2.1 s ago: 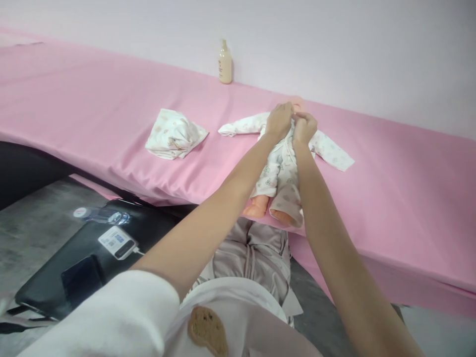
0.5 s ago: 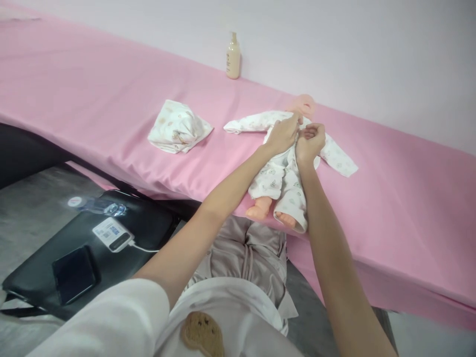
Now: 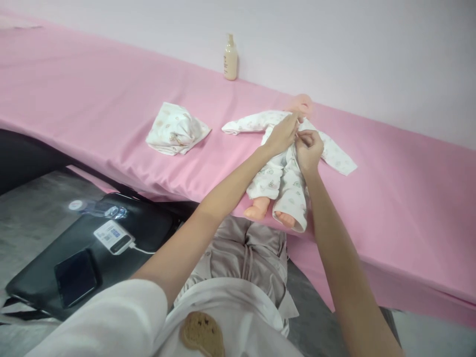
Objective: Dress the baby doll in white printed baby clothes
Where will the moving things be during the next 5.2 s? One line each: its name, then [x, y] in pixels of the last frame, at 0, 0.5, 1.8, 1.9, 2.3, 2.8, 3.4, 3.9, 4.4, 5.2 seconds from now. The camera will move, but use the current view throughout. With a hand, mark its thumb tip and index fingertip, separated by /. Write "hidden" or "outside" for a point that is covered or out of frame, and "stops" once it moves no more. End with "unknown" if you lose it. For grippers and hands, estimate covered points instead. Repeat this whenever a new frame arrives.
left hand: [297, 126]/[302, 125] [296, 136]/[297, 138] [291, 138]/[290, 142] [290, 137]/[290, 142] [292, 135]/[291, 139] [294, 135]/[292, 141] [294, 136]/[294, 142] [291, 136]/[285, 138] [271, 117]/[269, 110] [288, 135]/[283, 122]
right hand: [298, 139]/[298, 136] [298, 143]/[297, 144] [295, 144]/[294, 144] [294, 144]/[294, 143] [297, 144]/[296, 143] [297, 143]/[295, 144] [294, 143]/[292, 145] [314, 136]/[313, 139] [352, 145]/[356, 139] [294, 145]/[312, 131]

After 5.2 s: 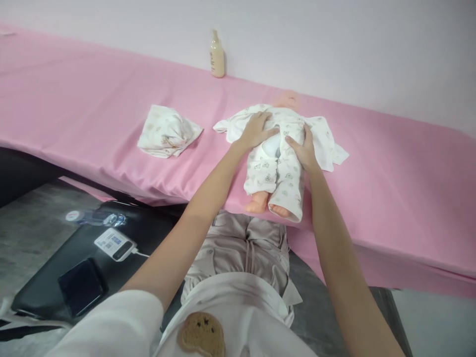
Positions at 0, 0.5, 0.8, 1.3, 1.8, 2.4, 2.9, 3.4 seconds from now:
white printed baby pants: [277, 166] [278, 164] [279, 164] [280, 174] [280, 183] [279, 179] [277, 191] [276, 197]
left hand: [279, 130]/[274, 116] [279, 129]/[272, 127] [271, 131]/[275, 125] [277, 159]/[272, 141] [274, 172]/[267, 148] [276, 179]/[266, 164] [275, 222]/[262, 169] [271, 214]/[261, 192]
right hand: [286, 139]/[303, 123] [285, 139]/[305, 124] [287, 139]/[298, 133] [283, 161]/[297, 158] [286, 170]/[291, 170] [283, 181]/[289, 172] [268, 219]/[296, 179] [279, 208]/[294, 195]

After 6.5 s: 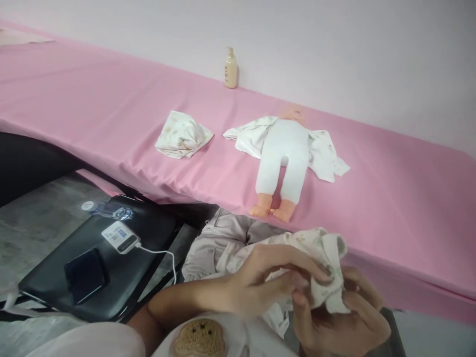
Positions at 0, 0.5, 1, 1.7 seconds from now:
white printed baby pants: [309, 263] [308, 277] [301, 288] [304, 300]
left hand: [306, 286]/[328, 291] [296, 269]/[300, 242] [286, 307]/[267, 281] [297, 294]/[281, 281]

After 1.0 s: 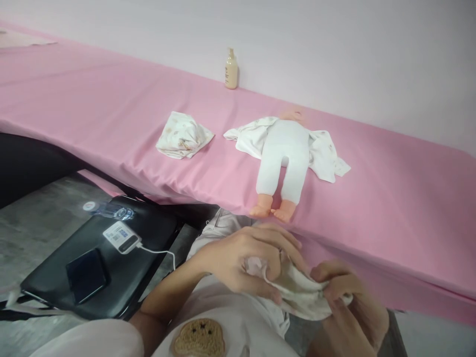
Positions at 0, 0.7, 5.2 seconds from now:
white printed baby pants: [301, 288] [304, 300] [295, 306]
left hand: [287, 307]/[267, 281] [297, 294]/[282, 281] [271, 324]/[265, 307]
right hand: [328, 289]/[324, 302] [291, 332]/[298, 275] [304, 303]/[282, 299]

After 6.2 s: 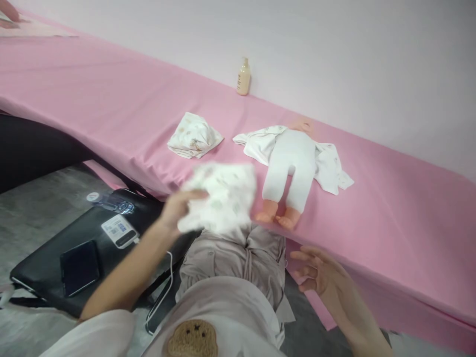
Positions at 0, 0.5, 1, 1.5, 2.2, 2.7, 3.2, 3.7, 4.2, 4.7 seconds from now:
white printed baby shirt: [294, 149] [294, 149] [294, 149] [294, 149] [294, 149] [294, 149] [294, 149] [264, 141] [265, 135] [267, 128]
white printed baby pants: [221, 197] [178, 121] [167, 97] [223, 122] [222, 121] [225, 123] stops
left hand: [199, 178]/[200, 168] [177, 142]/[181, 132] [153, 83]/[151, 78] [217, 131]/[219, 121] [215, 130]/[218, 120] [225, 134]/[222, 126] [247, 115]/[239, 114] [271, 130]/[270, 130] unknown
right hand: [314, 257]/[302, 252] [325, 257]/[318, 265] [322, 239]/[318, 251] [310, 217]/[308, 229] [338, 231]/[332, 242] [366, 240]/[363, 250] [307, 155]/[304, 155] [271, 141]/[272, 140] [273, 140]/[270, 132] [278, 134]/[275, 128]

